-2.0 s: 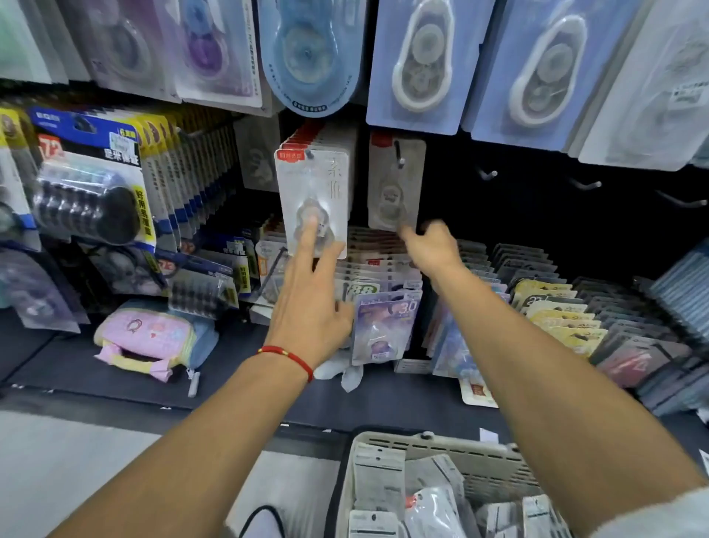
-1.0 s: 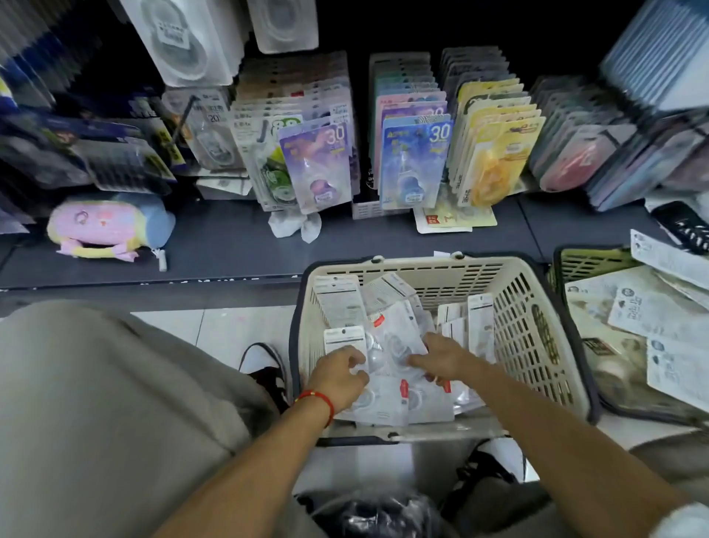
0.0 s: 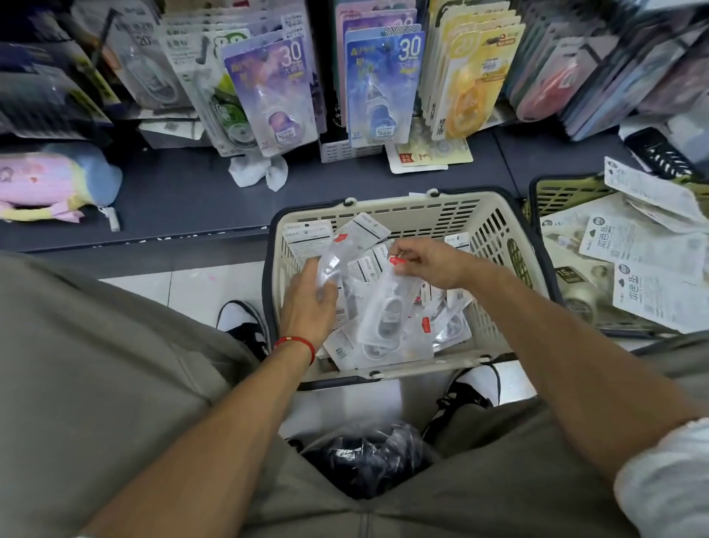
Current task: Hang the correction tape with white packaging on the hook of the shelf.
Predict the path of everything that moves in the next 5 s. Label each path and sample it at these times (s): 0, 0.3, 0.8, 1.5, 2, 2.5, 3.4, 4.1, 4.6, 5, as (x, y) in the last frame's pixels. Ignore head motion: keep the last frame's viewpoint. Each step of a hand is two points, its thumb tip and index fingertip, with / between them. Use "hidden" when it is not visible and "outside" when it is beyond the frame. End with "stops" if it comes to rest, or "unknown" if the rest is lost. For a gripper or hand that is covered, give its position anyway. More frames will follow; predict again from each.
white correction tape pack: (336, 261) (343, 292) (320, 271) (295, 276) (327, 240) (325, 219) outside outside outside outside
white correction tape pack: (388, 307) (370, 313) (337, 276) (312, 279) (343, 244) (337, 220) outside outside outside outside
white correction tape pack: hidden hidden (392, 317) (337, 293) (358, 247) (352, 226) outside outside outside outside
white correction tape pack: hidden hidden hidden (382, 319) (381, 249) (375, 241) outside outside hidden hidden
left hand: (335, 272)/(334, 261) (370, 311)/(349, 284) (341, 287)/(324, 263) (345, 296)/(309, 273) (367, 277)/(333, 228) (371, 264)/(337, 215) outside outside outside outside
right hand: (395, 270)/(395, 269) (375, 271)/(384, 273) (409, 295)/(411, 291) (384, 314)/(387, 308) (388, 241)/(376, 225) (377, 224)/(382, 210) outside outside outside outside

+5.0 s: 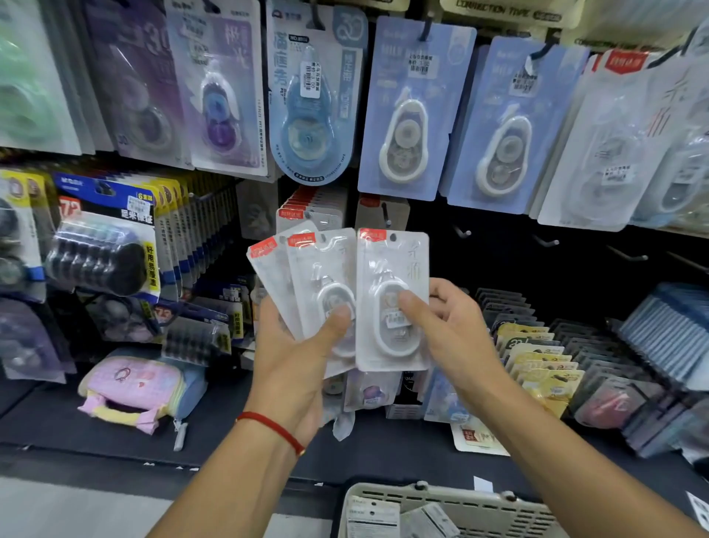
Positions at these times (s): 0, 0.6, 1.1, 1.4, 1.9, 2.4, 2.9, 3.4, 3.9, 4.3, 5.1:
white correction tape pack: (274, 280) (250, 274) (247, 275) (259, 274) (291, 281) (303, 290) (310, 289) (359, 289) (388, 278) (380, 264) (388, 269)
white correction tape pack: (325, 297) (309, 292) (304, 289) (317, 288) (351, 297) (392, 280) (378, 242) (380, 209) (380, 209) hidden hidden
white correction tape pack: (392, 300) (382, 280) (381, 269) (380, 239) (374, 216) (374, 216) hidden hidden hidden hidden hidden
left hand: (349, 308)/(316, 275) (325, 303)/(283, 272) (320, 299)/(277, 269) (331, 297)/(284, 266) (363, 304)/(317, 275) (329, 303)/(305, 282) (330, 312)/(310, 291) (369, 311)/(347, 279) (377, 311)/(359, 269) (336, 308)/(327, 259) (396, 434)/(404, 408)
right hand: (399, 294)/(400, 289) (389, 273)/(399, 271) (386, 285)/(388, 279) (379, 248)/(385, 268) (370, 301)/(363, 306) (407, 272)/(404, 277) (388, 239)/(393, 245) (400, 277)/(383, 289) (405, 268)/(403, 271) (383, 273)/(393, 259) (445, 399)/(441, 406)

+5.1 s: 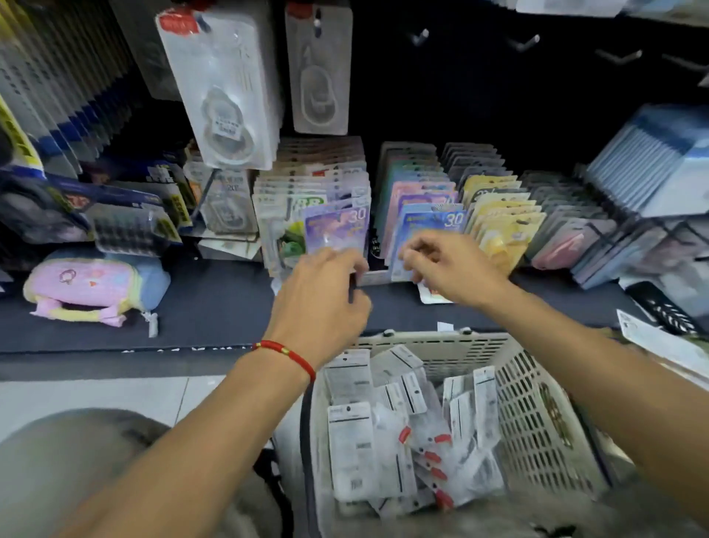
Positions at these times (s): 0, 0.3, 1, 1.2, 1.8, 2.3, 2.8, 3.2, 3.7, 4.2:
white correction tape pack: hidden hidden (380, 338) (385, 348) (304, 358) (345, 369) (321, 377) (307, 361) (333, 353) (341, 256)
white correction tape pack: (349, 377) (349, 377) (365, 364) (373, 362) (330, 360) (365, 372) (334, 387) (324, 366) (353, 358) (368, 269)
white correction tape pack: hidden hidden hidden hidden (353, 470) (379, 384) (361, 389) (339, 367) (372, 370) (377, 284)
white correction tape pack: hidden hidden hidden hidden hidden hidden (407, 383) (393, 387) (416, 396) (439, 285)
left hand: (354, 289)/(362, 264) (351, 406)/(358, 388) (360, 411)/(349, 373) (398, 410)/(363, 355) (342, 396)/(322, 363) (383, 392)/(362, 363) (378, 418)/(359, 375) (359, 409)/(330, 366) (407, 412)/(372, 353) (406, 326)/(380, 252)
right hand: (405, 254)/(401, 260) (417, 397)/(409, 388) (371, 367)/(377, 350) (367, 365)/(383, 340) (362, 471)/(369, 473) (389, 393)/(395, 393) (415, 368)/(414, 354) (395, 372)/(403, 372) (413, 362)/(405, 340) (432, 248)/(438, 282)

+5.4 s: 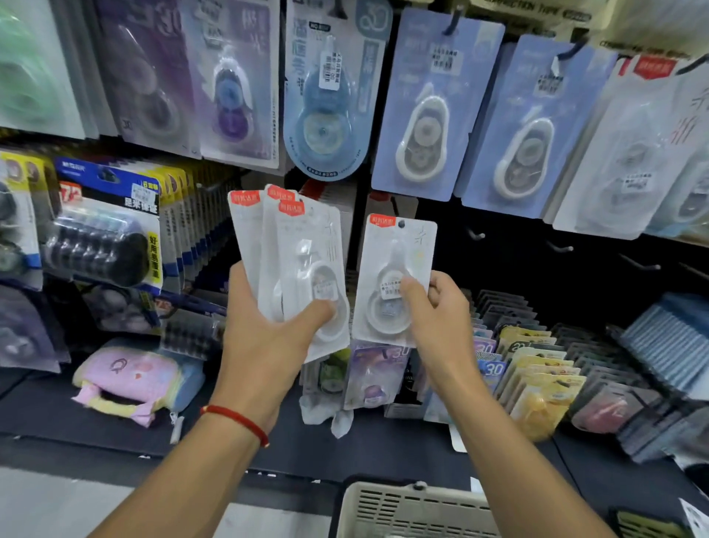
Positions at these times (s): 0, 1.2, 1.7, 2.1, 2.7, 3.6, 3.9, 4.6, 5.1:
white correction tape pack: (247, 244) (293, 270) (259, 264) (256, 260) (289, 263) (314, 278) (314, 274) (382, 289) (392, 271)
white correction tape pack: (271, 255) (318, 283) (311, 284) (308, 277) (341, 286) (399, 280) (392, 263) (396, 209) (396, 209)
white correction tape pack: (311, 277) (368, 303) (404, 285) (376, 251) (387, 228) (387, 228) (387, 228) hidden hidden
white correction tape pack: (393, 281) (391, 216) (391, 216) hidden hidden hidden hidden hidden hidden
left hand: (331, 306)/(285, 257) (382, 307)/(338, 265) (323, 287)/(295, 267) (321, 278)/(294, 261) (354, 298)/(318, 265) (332, 311)/(323, 280) (331, 301)/(323, 281) (376, 316)/(375, 279) (366, 317)/(354, 273)
right hand: (404, 274)/(404, 277) (386, 292)/(381, 305) (415, 268)/(415, 280) (388, 267)/(389, 268) (398, 271)/(385, 281) (410, 275)/(415, 271) (401, 263)/(401, 275) (398, 292)/(397, 288) (404, 270)/(405, 272)

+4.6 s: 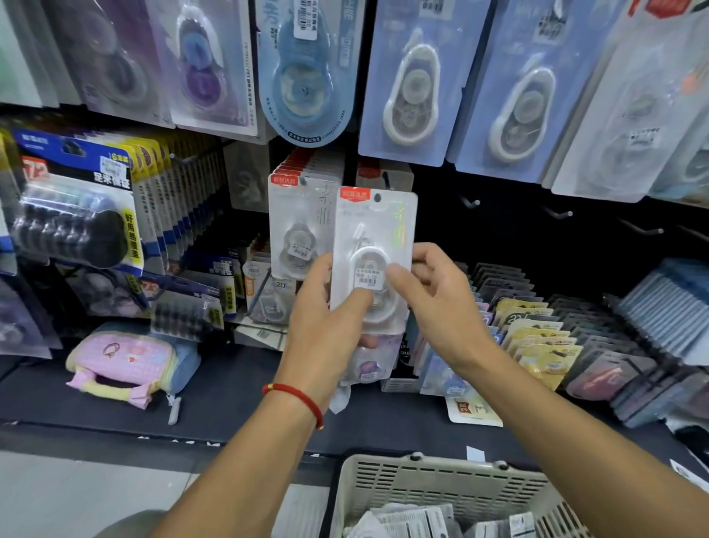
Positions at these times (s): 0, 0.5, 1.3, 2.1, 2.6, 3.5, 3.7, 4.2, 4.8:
white correction tape pack: (372, 261) (384, 243) (377, 237) stops
white correction tape pack: hidden hidden hidden outside outside outside (404, 521) (349, 306) (238, 230)
white correction tape pack: hidden hidden hidden outside outside outside outside (379, 322) (284, 240)
white correction tape pack: hidden hidden hidden hidden hidden outside (461, 531) (420, 334) (388, 249)
left hand: (366, 289)/(365, 250) (357, 291)/(343, 246) (431, 472)/(449, 446) outside outside/(460, 534) outside outside/(431, 515) (400, 358)/(378, 317) (294, 263)/(267, 238)
right hand: (389, 263)/(388, 260) (396, 241)/(398, 243) (493, 465)/(491, 474) outside/(497, 526) (481, 526)/outside outside (476, 519)/(466, 528) (426, 339)/(417, 337) (392, 247)/(405, 246)

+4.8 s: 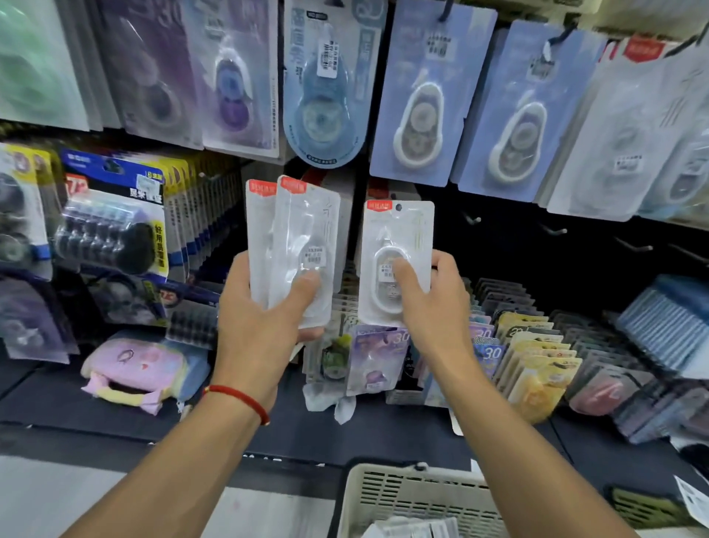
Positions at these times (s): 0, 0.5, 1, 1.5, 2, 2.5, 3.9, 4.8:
white correction tape pack: (260, 242) (276, 249) (320, 272) (305, 264) (301, 261) (359, 283) (376, 260) (376, 260)
white correction tape pack: (305, 251) (320, 260) (393, 275) (395, 266) (394, 261) (399, 224) hidden hidden
white correction tape pack: (395, 262) (387, 241) (395, 197) (395, 197) hidden hidden hidden hidden
left hand: (311, 272)/(288, 249) (327, 279)/(305, 255) (339, 281)/(332, 268) (318, 277)/(314, 263) (311, 279)/(310, 260) (359, 302)/(355, 276) (349, 332)/(340, 283) outside
right hand: (399, 259)/(411, 259) (401, 261)/(409, 262) (405, 272)/(396, 269) (407, 261)/(404, 259) (406, 251)/(404, 261) (382, 279)/(379, 274) (396, 330)/(389, 304) outside

